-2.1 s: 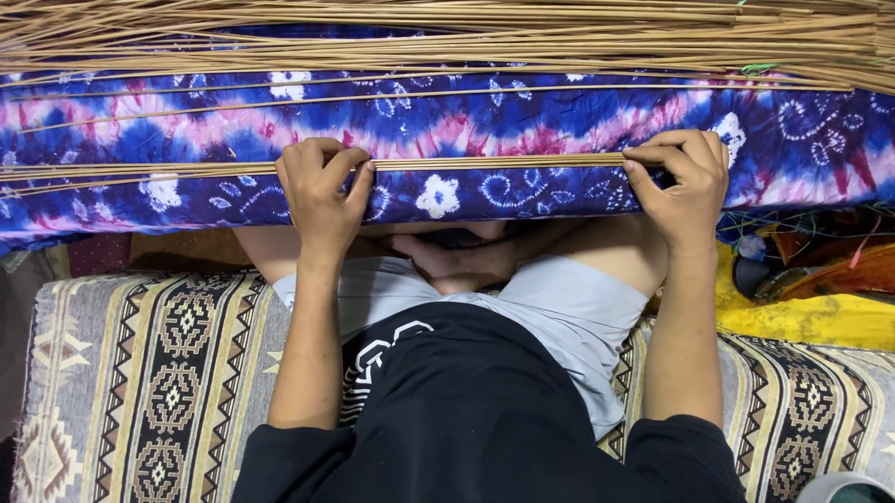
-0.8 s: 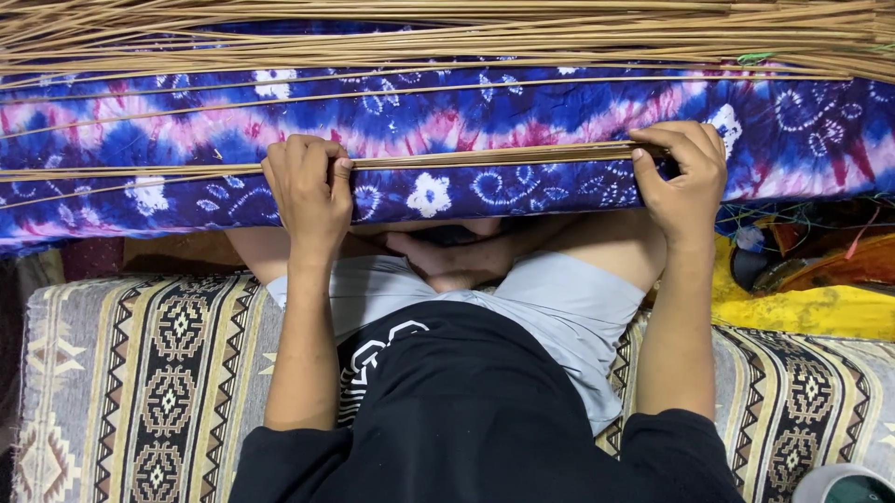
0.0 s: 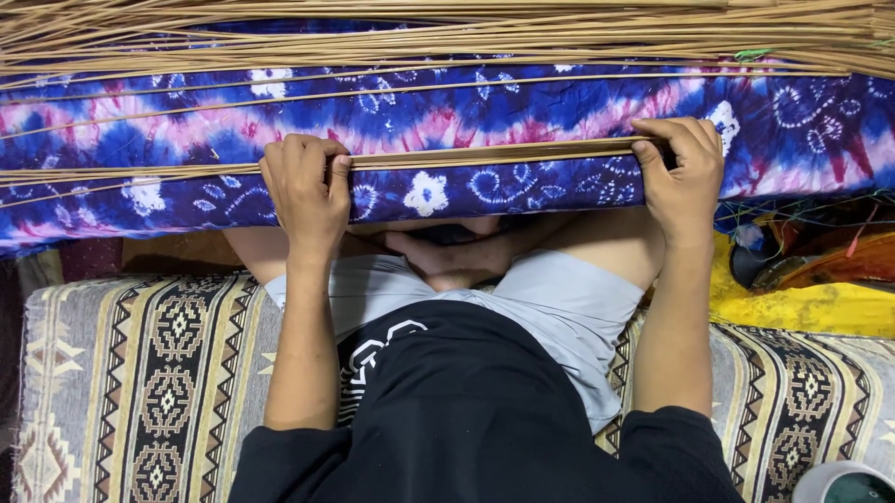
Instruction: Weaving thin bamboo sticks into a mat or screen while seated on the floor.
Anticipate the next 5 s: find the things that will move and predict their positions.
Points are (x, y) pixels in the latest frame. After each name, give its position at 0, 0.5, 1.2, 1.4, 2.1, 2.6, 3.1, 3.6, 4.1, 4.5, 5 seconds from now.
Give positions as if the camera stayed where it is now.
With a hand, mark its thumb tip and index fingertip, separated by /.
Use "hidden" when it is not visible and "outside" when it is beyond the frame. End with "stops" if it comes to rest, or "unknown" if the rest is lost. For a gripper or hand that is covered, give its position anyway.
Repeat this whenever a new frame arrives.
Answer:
left hand: (346, 152)/(340, 161) (344, 150)/(338, 161) (346, 152)/(339, 157) (344, 153)/(340, 158) (356, 162)/(341, 162) (363, 169)/(343, 165) (362, 167)/(341, 161) (366, 167)/(343, 165) (361, 165)/(343, 167) (344, 187)/(317, 166) (344, 173)/(317, 168)
right hand: (632, 135)/(633, 123) (624, 141)/(632, 124) (622, 149)/(627, 126) (626, 150)/(624, 119) (603, 165)/(613, 130) (606, 153)/(621, 145) (606, 159)/(609, 135) (612, 153)/(614, 144) (654, 134)/(651, 126) (837, 125)/(759, 51) (748, 117)/(701, 101)

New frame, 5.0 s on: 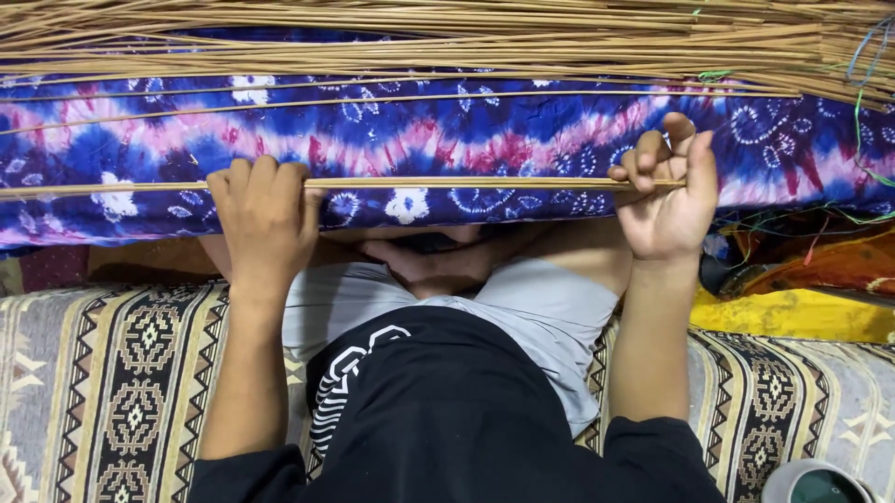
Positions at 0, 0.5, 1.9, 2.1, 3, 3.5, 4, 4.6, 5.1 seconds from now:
single thin bamboo stick: (400, 98) (400, 98) (398, 103) (399, 103) (425, 230) (443, 237) (451, 254) (314, 224) (238, 241)
left hand: (330, 185)/(302, 181) (353, 186)/(329, 184) (323, 112)/(309, 106) (331, 114)/(312, 102) (424, 225)/(402, 243) (406, 235)/(387, 247) (397, 243)/(380, 251) (307, 229)/(292, 233) (318, 227)/(302, 227)
right hand: (711, 138)/(670, 122) (619, 156)/(596, 179) (544, 119)/(537, 96) (552, 109)/(552, 100) (475, 231)/(483, 228) (464, 238)/(467, 239) (476, 255)/(477, 258) (504, 216)/(507, 204) (483, 229)/(488, 220)

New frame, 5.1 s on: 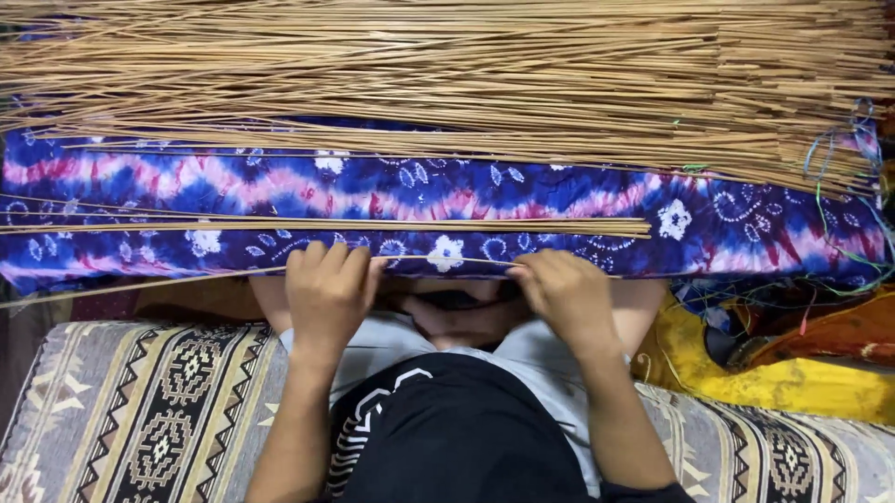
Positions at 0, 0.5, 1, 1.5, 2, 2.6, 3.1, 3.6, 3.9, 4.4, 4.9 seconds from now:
single thin bamboo stick: (315, 265) (447, 265) (473, 288) (343, 270) (310, 266) (464, 244) (472, 279) (392, 266) (358, 256) (435, 271) (372, 242)
left hand: (379, 258)/(365, 259) (422, 256)/(405, 269) (452, 281)/(437, 283) (413, 261)/(394, 279) (407, 264)/(388, 271) (378, 233)/(367, 247) (442, 268)/(417, 272) (430, 263)/(403, 281) (443, 271)/(424, 271) (433, 265)/(426, 274) (379, 244)/(365, 251)
right hand: (512, 271)/(515, 265) (492, 278)/(497, 276) (462, 288)/(464, 285) (477, 259)/(478, 258) (508, 274)/(503, 272) (554, 258)/(552, 260) (504, 288)/(503, 283) (488, 266)/(488, 264) (475, 286)/(484, 289) (513, 287)/(513, 290) (558, 247)/(559, 246)

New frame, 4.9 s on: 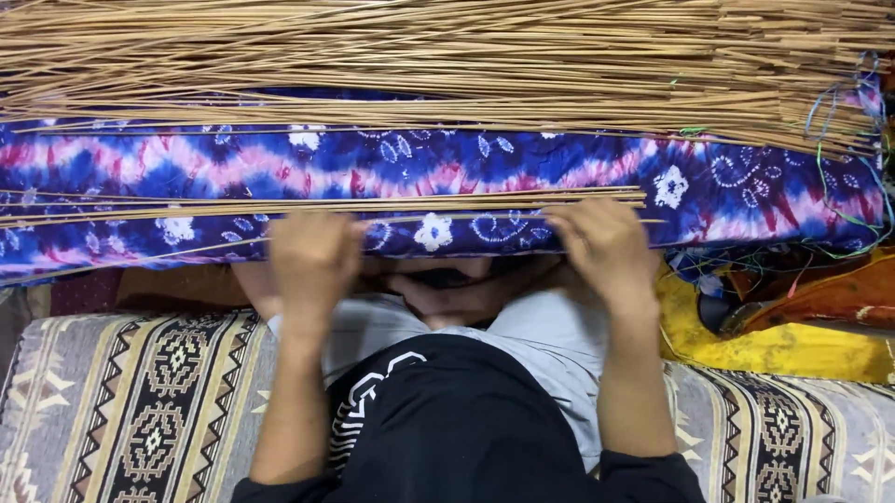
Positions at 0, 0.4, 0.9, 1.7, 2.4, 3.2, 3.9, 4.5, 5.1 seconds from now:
small bundle of bamboo sticks: (372, 204) (375, 205) (376, 203) (377, 209) (368, 204) (363, 211) (370, 209) (385, 216) (382, 220)
single thin bamboo stick: (352, 224) (367, 193) hidden hidden hidden hidden hidden hidden hidden
left hand: (360, 225)/(347, 233) (364, 210)/(357, 199) (364, 211)/(351, 195) (367, 212)/(347, 206) (351, 209)/(328, 208) (304, 201)/(288, 223) (386, 216)/(353, 205) (388, 219)/(368, 221) (408, 223)/(384, 224)
right hand: (549, 222)/(550, 220) (581, 204)/(582, 193) (606, 217)/(609, 203) (603, 227)/(611, 212) (618, 200)/(621, 197) (717, 159)/(656, 128) (654, 172)/(667, 143) (669, 165)/(653, 140) (696, 168)/(656, 149)

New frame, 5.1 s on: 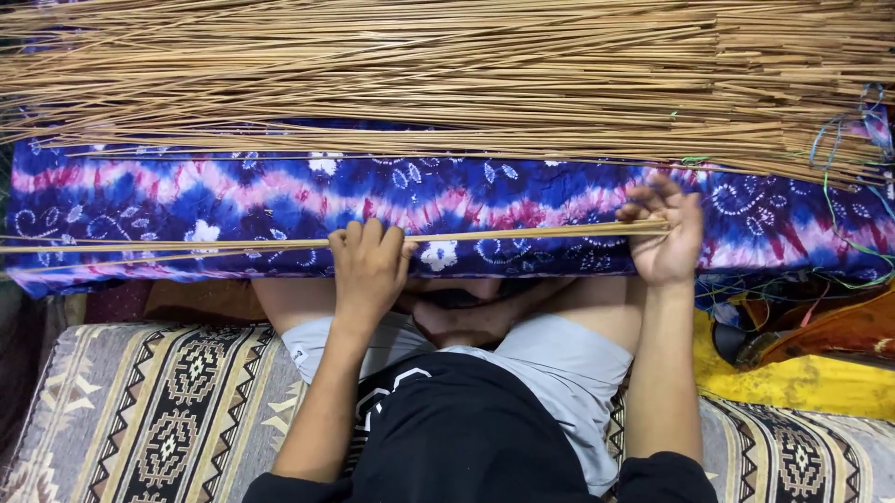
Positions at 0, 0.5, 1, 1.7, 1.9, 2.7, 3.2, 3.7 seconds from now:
left hand: (416, 243)/(394, 244) (413, 249)/(395, 251) (410, 249)/(399, 255) (420, 254)/(398, 247) (402, 251)/(376, 244) (399, 240)/(377, 240) (376, 227)/(362, 221) (374, 221)/(361, 211)
right hand: (699, 195)/(659, 176) (706, 204)/(666, 181) (666, 202)/(697, 176) (661, 219)/(603, 215) (587, 268)/(574, 250) (584, 225)/(584, 232) (580, 233)/(586, 218) (589, 221)/(592, 209)

